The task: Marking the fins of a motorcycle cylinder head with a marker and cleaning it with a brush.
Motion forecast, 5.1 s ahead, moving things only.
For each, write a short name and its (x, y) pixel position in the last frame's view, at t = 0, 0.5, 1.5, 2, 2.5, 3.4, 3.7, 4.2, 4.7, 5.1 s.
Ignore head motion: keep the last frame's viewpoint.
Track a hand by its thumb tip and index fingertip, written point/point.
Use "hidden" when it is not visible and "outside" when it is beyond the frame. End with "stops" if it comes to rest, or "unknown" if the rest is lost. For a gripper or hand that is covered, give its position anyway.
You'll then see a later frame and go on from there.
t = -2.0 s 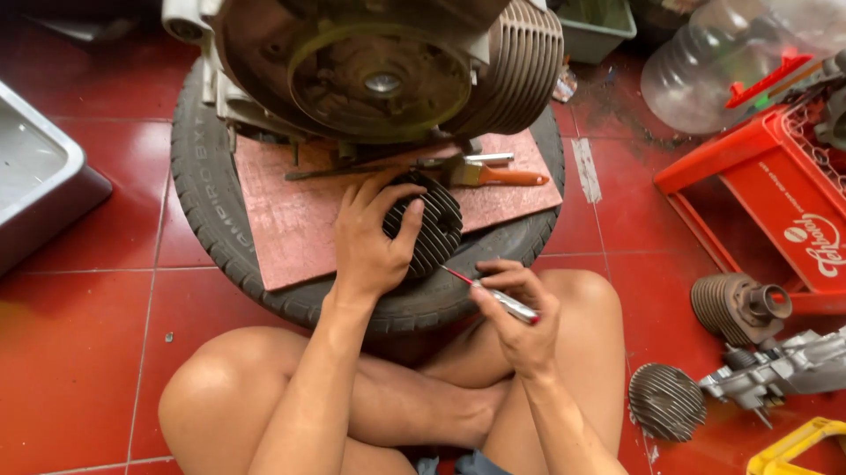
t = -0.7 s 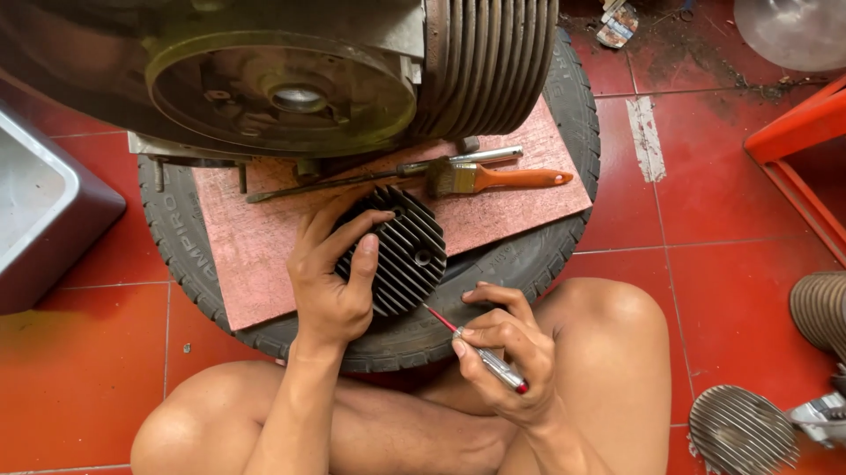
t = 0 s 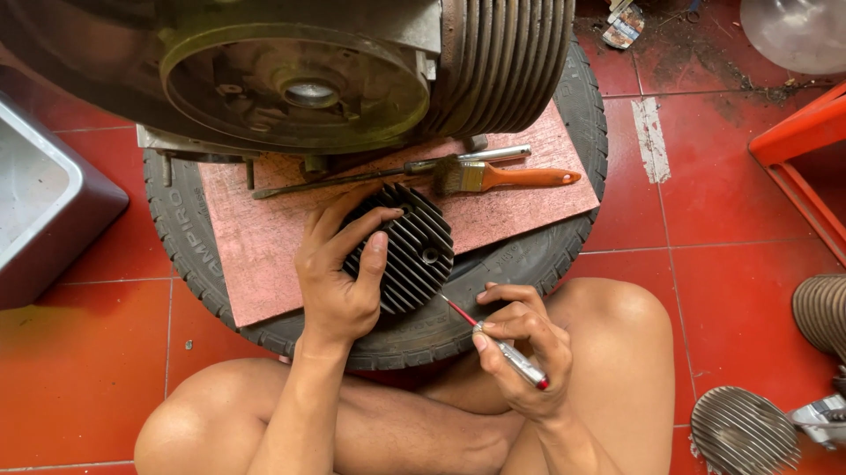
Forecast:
pen-like screwdriver with red shaft and clear handle: (504, 347) (485, 341) (473, 353) (494, 360) (484, 357) (484, 358) (486, 374) (487, 356) (481, 368) (494, 353)
left hand: (379, 233)/(397, 214) (377, 236)/(395, 215) (426, 258)/(403, 219) (424, 259)/(403, 220) (425, 259)/(402, 222) (425, 262)/(407, 224) stops
right hand: (479, 336)/(490, 338) (459, 335)/(468, 327) (452, 337)/(462, 338) (474, 343)/(481, 347) (462, 340)/(472, 345) (463, 341)/(472, 344) (469, 351)/(482, 363) (468, 340)/(478, 344) (464, 346)/(470, 354) (475, 334)/(484, 342)

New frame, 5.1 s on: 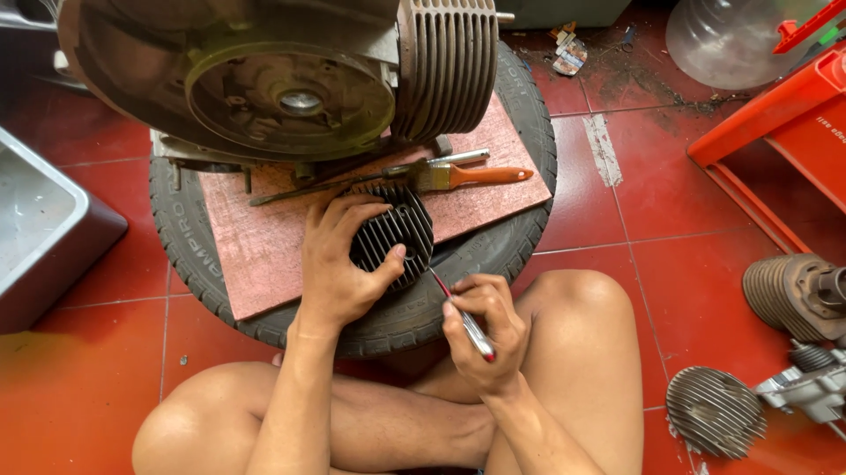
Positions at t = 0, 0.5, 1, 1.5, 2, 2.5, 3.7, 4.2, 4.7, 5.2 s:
pen-like screwdriver with red shaft and clear handle: (465, 319) (465, 319) (460, 333) (459, 318) (448, 315) (467, 328) (436, 345) (445, 328) (433, 330) (431, 322)
left hand: (401, 245)/(388, 213) (400, 245)/(388, 213) (399, 245)/(386, 213) (395, 246)/(387, 210) (394, 245)/(386, 209) (389, 231)/(386, 207) (388, 231)/(387, 207) (388, 231)/(385, 206) (388, 232)/(382, 206) (393, 240)/(387, 214)
right hand: (449, 305)/(456, 310) (449, 306)/(456, 309) (445, 316)/(455, 323) (442, 306)/(442, 299) (430, 303)/(431, 295) (451, 315)/(450, 313) (408, 370)/(418, 318) (440, 332)/(428, 304) (429, 333)/(422, 299) (428, 329)/(423, 293)

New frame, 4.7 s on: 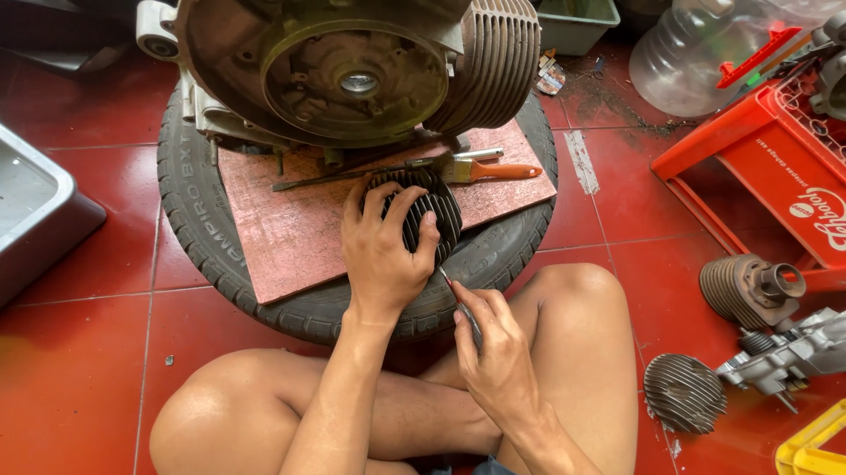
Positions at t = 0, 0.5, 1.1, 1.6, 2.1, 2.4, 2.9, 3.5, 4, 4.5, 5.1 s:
pen-like screwdriver with red shaft and clear handle: (464, 310) (457, 304) (456, 304) (445, 297) (448, 302) (450, 305) (454, 310) (443, 309) (435, 308) hidden hidden
left hand: (428, 214)/(419, 191) (432, 222)/(425, 198) (423, 200)/(419, 187) (424, 200)/(423, 187) (425, 201)/(421, 186) (422, 201)/(420, 187) (412, 203)/(406, 187) (404, 194)/(403, 187) stops
right hand: (460, 313)/(453, 281) (455, 311)/(449, 277) (457, 307)/(452, 276) (450, 301)/(440, 271) (454, 292)/(439, 267) (456, 287)/(445, 264) (449, 315)/(443, 288) (445, 316)/(433, 296) (437, 305)/(428, 277) (434, 302)/(419, 282) (436, 301)/(421, 281)

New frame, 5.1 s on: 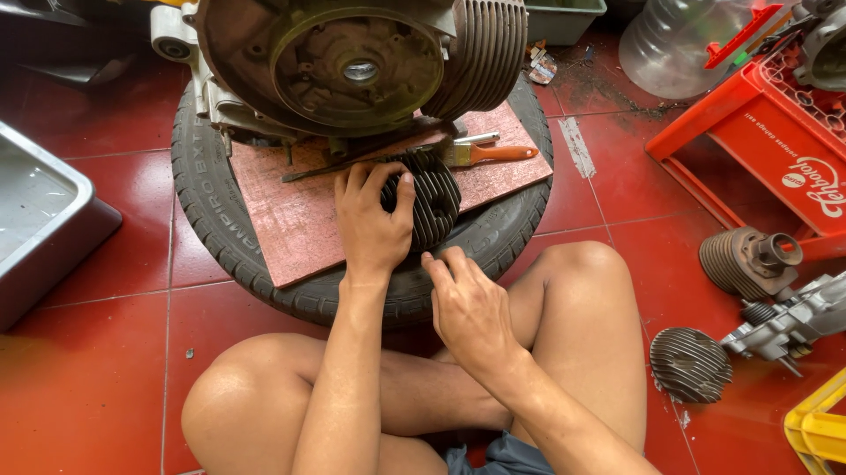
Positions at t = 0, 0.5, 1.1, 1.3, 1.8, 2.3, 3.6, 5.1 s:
right hand: (441, 278)/(426, 260) (444, 283)/(431, 270) (440, 287)/(429, 274) (436, 277)/(424, 259) (437, 280)/(425, 254) (440, 280)/(428, 255) (440, 308)/(425, 265) (434, 279)/(422, 255)

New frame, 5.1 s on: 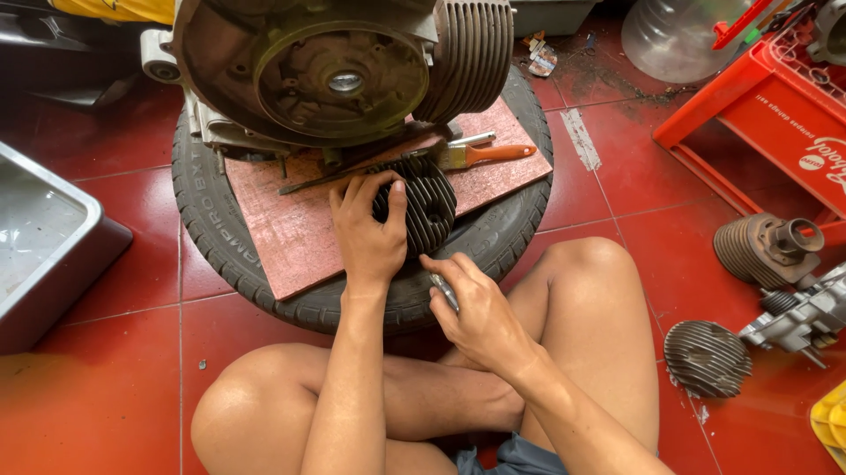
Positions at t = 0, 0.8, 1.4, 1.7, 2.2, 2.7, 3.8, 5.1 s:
right hand: (433, 286)/(420, 262) (433, 295)/(420, 265) (434, 304)/(419, 269) (431, 298)/(417, 272) (431, 299)/(419, 277) (440, 301)/(427, 278) (438, 298)/(422, 263) (436, 291)/(419, 268)

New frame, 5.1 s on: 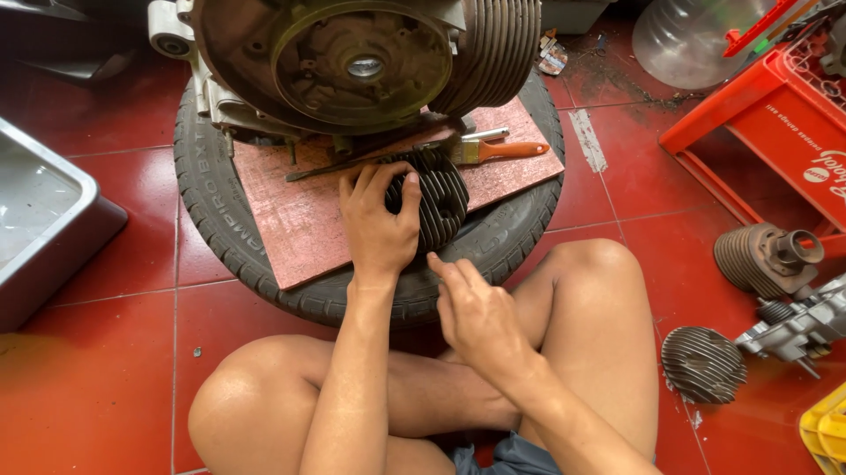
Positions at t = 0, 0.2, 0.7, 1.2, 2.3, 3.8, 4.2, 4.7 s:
black finned cylinder head: (422, 201) (422, 200) (422, 200) (422, 200) (422, 198) (425, 199) (424, 198) (426, 177)
pen-like screwdriver with red shaft and clear handle: (443, 286) (461, 280) (466, 280) hidden (457, 281) (499, 290) (513, 213) (517, 216)
left hand: (413, 175)/(414, 172) (414, 175)/(415, 173) (412, 170)/(415, 170) (413, 174)/(416, 173) (413, 173)/(411, 169) (427, 177)/(418, 168) (418, 179)/(373, 171) (391, 224)/(378, 163)
right hand: (444, 286)/(427, 262) (457, 286)/(443, 265) (466, 288)/(449, 264) (453, 287)/(435, 259) (460, 288)/(451, 260) (493, 298)/(485, 269) (483, 211)/(485, 192) (477, 206)/(489, 173)

